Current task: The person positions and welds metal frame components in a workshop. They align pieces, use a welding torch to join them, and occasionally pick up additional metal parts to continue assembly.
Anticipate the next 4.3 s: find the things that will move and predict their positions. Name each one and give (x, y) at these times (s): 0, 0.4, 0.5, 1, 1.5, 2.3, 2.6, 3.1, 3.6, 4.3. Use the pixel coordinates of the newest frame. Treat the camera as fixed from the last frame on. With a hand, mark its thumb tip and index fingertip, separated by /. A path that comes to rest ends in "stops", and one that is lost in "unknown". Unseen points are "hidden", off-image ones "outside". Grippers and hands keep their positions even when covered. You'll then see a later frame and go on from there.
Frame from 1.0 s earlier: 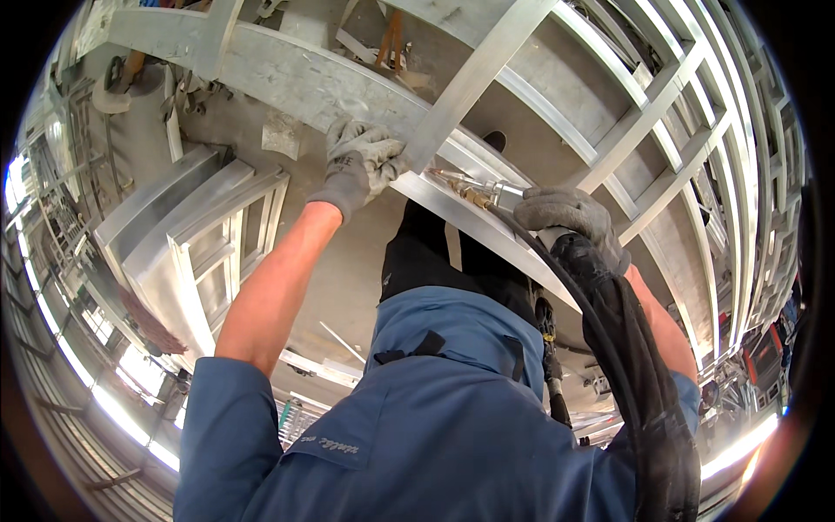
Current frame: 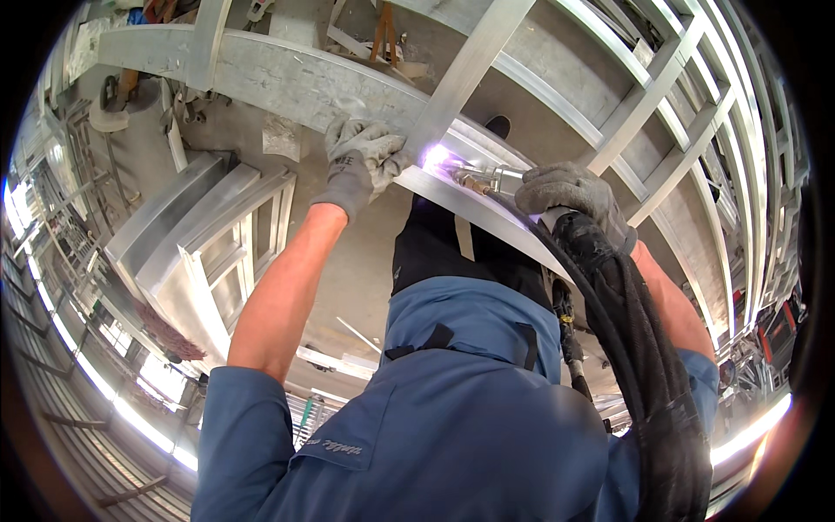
handheld welding torch with black-sleeved cable: (538, 196) (539, 199) (540, 199) (545, 208) (625, 186) (278, 79) (283, 83) (279, 87) (259, 93) (253, 98)
left hand: (402, 157)/(403, 149) (409, 160)/(401, 147) (408, 159)/(402, 147) (403, 154)/(402, 148) (523, 259)/(557, 61) (420, 81)/outside (386, 60)/(406, 14) (390, 70)/(393, 29) (372, 74)/(371, 44) (375, 80)/(379, 42)
right hand: (546, 234)/(532, 204) (539, 236)/(536, 212) (538, 237)/(537, 213) (553, 246)/(539, 214) (608, 164)/(606, 91) unknown

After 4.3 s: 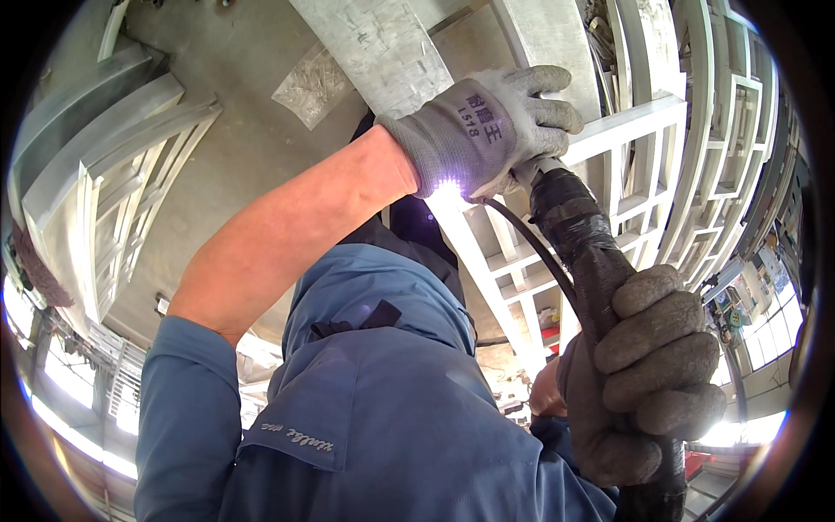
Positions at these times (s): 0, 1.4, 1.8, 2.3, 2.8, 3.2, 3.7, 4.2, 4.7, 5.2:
handheld welding torch with black-sleeved cable: (541, 175) (697, 363) (684, 297) (699, 196) (694, 183) (695, 177) (694, 176) (692, 174) (695, 178) (694, 182)
left hand: (511, 149)/(553, 145) (686, 377)/(710, 356) (683, 311)/(705, 286) (595, 135)/(608, 85) (601, 126)/(602, 88) stops
right hand: (615, 492)/(629, 426) (621, 415)/(643, 403) (678, 309)/(670, 289) (692, 202)/(679, 196) (690, 187)/(677, 180) (692, 181)/(678, 175) (689, 179)/(677, 176) (689, 179)/(674, 172) (692, 182)/(677, 176) (690, 188)/(677, 180)

